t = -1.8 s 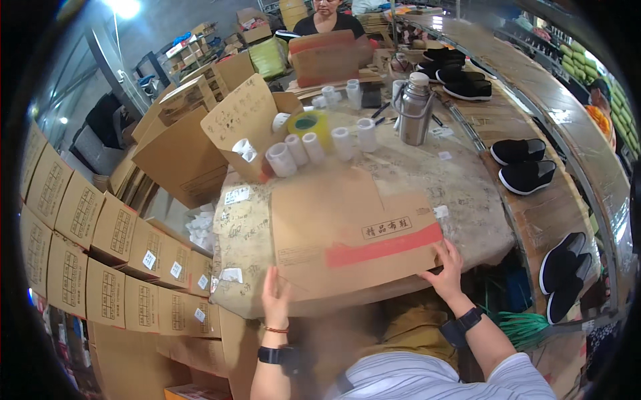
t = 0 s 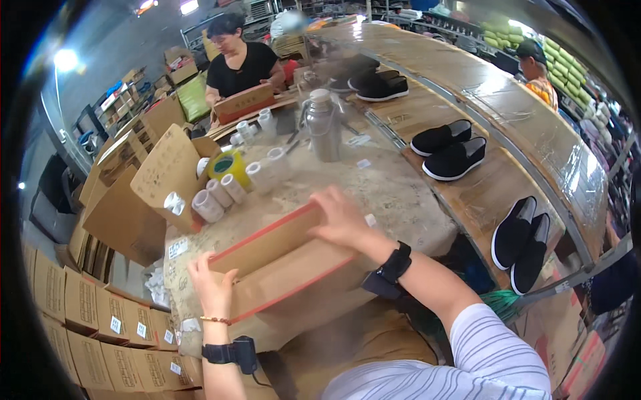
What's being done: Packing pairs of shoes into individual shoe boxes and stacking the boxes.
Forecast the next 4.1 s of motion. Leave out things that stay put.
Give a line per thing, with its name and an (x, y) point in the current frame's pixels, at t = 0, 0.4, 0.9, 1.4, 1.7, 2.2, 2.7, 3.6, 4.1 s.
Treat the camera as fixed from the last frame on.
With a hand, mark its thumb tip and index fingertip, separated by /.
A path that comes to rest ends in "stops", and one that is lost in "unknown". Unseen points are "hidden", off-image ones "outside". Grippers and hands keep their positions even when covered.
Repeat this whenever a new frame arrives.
brown shoe box with red stripe: (282, 262) (284, 245) (284, 243) (278, 246) (269, 248) (259, 255) (268, 246) (280, 265) (298, 275)
pair of black cloth shoes: (449, 149) (449, 149) (445, 152) (419, 194) (404, 213) (358, 208) (278, 265) hidden hidden
left hand: (232, 273)/(213, 253) (257, 277)/(243, 250) (261, 279)/(248, 252) (256, 279)/(254, 262) (292, 295)/(291, 281) (275, 296)/(278, 277) (225, 273)/(196, 251) (278, 302)/(264, 255) (261, 309)/(235, 296)
right hand: (310, 231)/(312, 200) (396, 159)/(400, 148) (439, 149)/(445, 141) (431, 208)/(419, 205) (419, 229)/(404, 227) (345, 232)/(341, 214) (336, 209)/(335, 201) (332, 270)/(294, 231) (367, 210)/(347, 216)

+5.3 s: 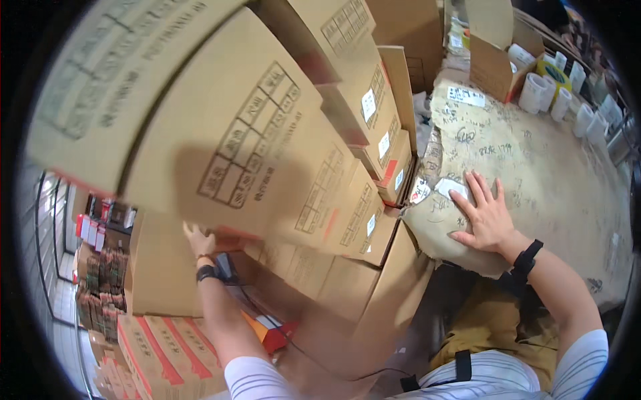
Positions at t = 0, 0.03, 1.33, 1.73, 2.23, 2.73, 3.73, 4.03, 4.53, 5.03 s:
left hand: (214, 227)/(195, 213) (227, 228)/(211, 218) (474, 308)/(468, 301) (472, 333)/(470, 327) (528, 336)/(534, 328) (543, 344)/(552, 340) (556, 357)/(567, 351) (555, 363)/(565, 357) unknown
right hand: (454, 235)/(456, 193) (455, 235)/(457, 192) (550, 326)/(558, 317) (547, 335)/(546, 333) (555, 333)/(553, 333) outside unknown

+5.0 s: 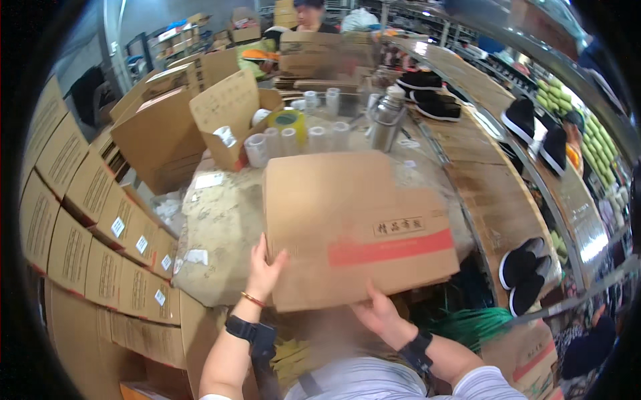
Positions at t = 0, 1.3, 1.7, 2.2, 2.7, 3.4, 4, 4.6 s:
pair of black cloth shoes: (525, 274) (525, 274) (525, 274) (525, 274) (525, 274) (525, 274) (524, 267) (471, 220)
stack of flat brown box blanks: (356, 228) (338, 234) stops
brown shoe box with red stripe: hidden (321, 217) (320, 204) (311, 186) (322, 189) (328, 202) (313, 205) (318, 186)
left hand: (285, 254)/(267, 235) (243, 261)/(235, 250) (247, 255)/(233, 237) (238, 168)/(249, 162) (282, 194)/(255, 162) (265, 185)/(257, 163) (288, 212)/(283, 185) (327, 241)/(330, 224)
right hand: (362, 288)/(354, 278) (390, 255)/(398, 231) (401, 243)/(398, 215) (356, 188)/(345, 168) (382, 147)/(389, 129) (383, 185)/(387, 169) (520, 256)/(525, 262) (484, 227)/(472, 213)

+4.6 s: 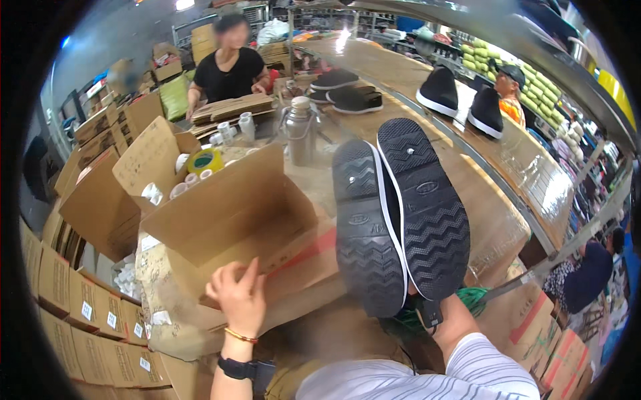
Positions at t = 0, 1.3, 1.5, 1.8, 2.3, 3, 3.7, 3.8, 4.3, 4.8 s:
pair of black cloth shoes: (401, 218) (245, 249) hidden hidden hidden hidden hidden hidden hidden hidden
stack of flat brown box blanks: (306, 265) (306, 265) (306, 265) (306, 265) (306, 265) (306, 265) (306, 265) (306, 265) (306, 265) (260, 254)
brown shoe box with red stripe: (235, 228) (230, 226) (245, 247) (247, 243) (260, 251) hidden hidden hidden hidden hidden
left hand: (259, 278)/(257, 262) (206, 257)/(160, 244) (190, 280)/(196, 272) (240, 286)/(224, 235) (263, 296)/(236, 254) (115, 356)/(92, 327) unknown
right hand: (418, 221)/(401, 210) (294, 206)/(292, 190) (302, 196)/(297, 173) (298, 245)/(258, 213) (313, 201)/(299, 192) (214, 326)/(184, 255) (226, 308)/(212, 285) (230, 309)/(216, 288) (254, 298)/(245, 284) (331, 265)/(340, 236)

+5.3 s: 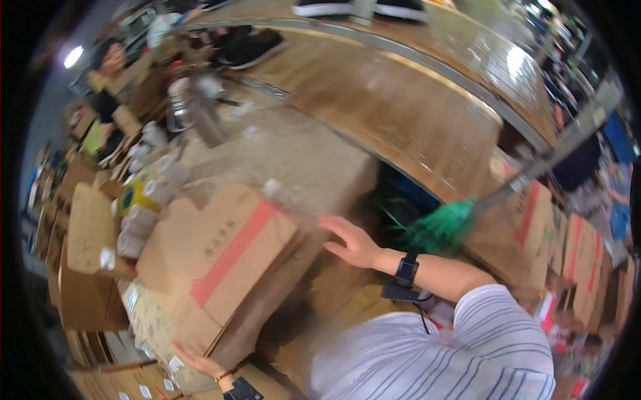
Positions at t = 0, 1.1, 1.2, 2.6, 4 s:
white shoe box with orange label: hidden hidden hidden (469, 324) (211, 277)
left hand: (185, 348)/(174, 340) (257, 232)/(259, 218) (251, 227)/(253, 213) (236, 220)/(234, 211) (180, 361)/(178, 354)
right hand: (328, 250)/(323, 226) (452, 335)/(464, 319) (452, 334)/(465, 319) (451, 300)/(451, 296) (312, 145)/(294, 161)

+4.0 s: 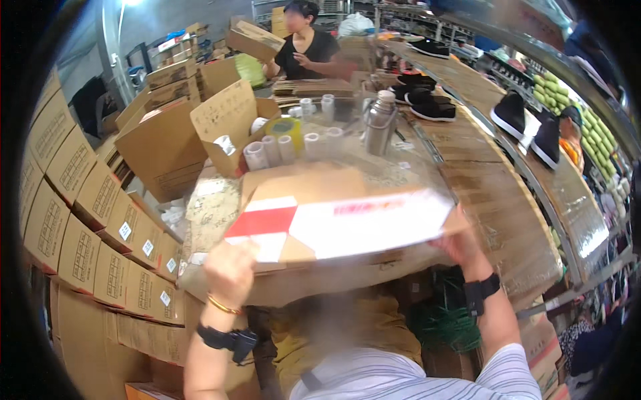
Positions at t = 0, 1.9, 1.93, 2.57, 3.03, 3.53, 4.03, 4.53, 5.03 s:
white shoe box with orange label: (340, 225) (297, 205) (298, 205) (305, 212) (315, 223) (321, 227) (286, 210) (286, 210) (290, 203)
pair of black shoes with thick white soles: (527, 128) (527, 128) (527, 128) (527, 128) (527, 126) (467, 102) (422, 178) (387, 190) (291, 202)
left hand: (246, 254)/(255, 248) (256, 202)/(239, 172) (257, 202)/(243, 173) (242, 187)/(239, 170) (291, 228)/(281, 213) (296, 230)/(286, 198) (337, 230)/(333, 205) (283, 245)/(296, 233) (239, 214)/(230, 194)
right hand: (455, 203)/(434, 205) (334, 186)/(344, 151) (336, 188)/(343, 153) (359, 144)/(362, 142) (519, 115)/(537, 122) (487, 106)/(494, 117) (436, 215)/(421, 211) (372, 205)/(362, 193) (350, 171)/(346, 166)

